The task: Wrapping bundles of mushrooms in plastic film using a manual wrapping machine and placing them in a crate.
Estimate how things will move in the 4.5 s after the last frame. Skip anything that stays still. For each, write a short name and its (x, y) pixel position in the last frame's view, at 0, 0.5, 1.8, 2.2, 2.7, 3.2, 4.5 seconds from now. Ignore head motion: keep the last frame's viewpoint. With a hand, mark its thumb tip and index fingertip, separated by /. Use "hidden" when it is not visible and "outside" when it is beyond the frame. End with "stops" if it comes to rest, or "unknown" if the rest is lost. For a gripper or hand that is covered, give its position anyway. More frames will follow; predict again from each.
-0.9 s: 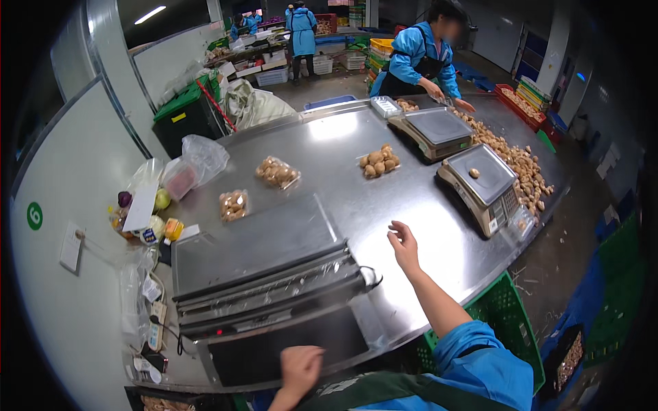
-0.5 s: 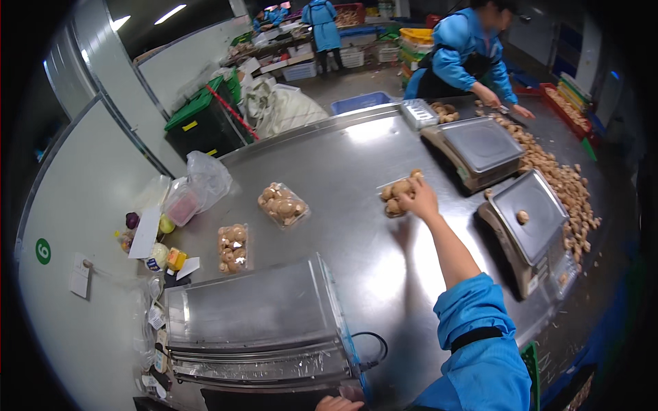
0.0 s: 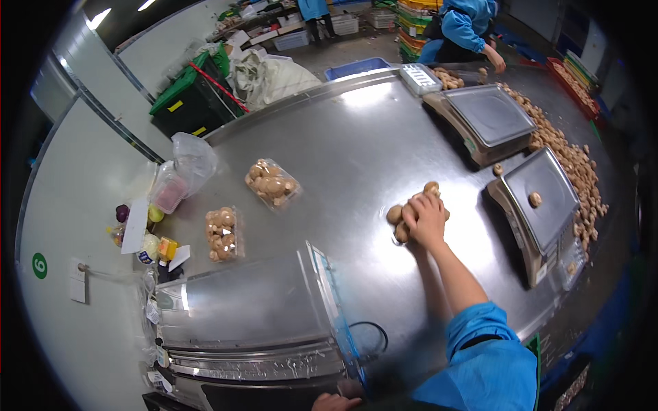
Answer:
clear tray of brown mushrooms: (416, 214) (451, 328) (216, 329) (216, 329) (252, 308) (271, 393) outside
sheet of clear plastic film: (257, 367) (257, 367) (252, 359) (224, 367) (235, 306) (262, 389) outside
left hand: (353, 408)/(360, 398) (423, 355)/(410, 328) (191, 353)/(197, 351) (167, 354)/(173, 354) (205, 302)/(212, 296) (219, 374)/(233, 382) outside
right hand: (409, 212)/(413, 201) (477, 302)/(493, 290) (343, 347)/(338, 342) (304, 360)/(309, 360) (258, 282)/(258, 273) (295, 385)/(298, 384) outside

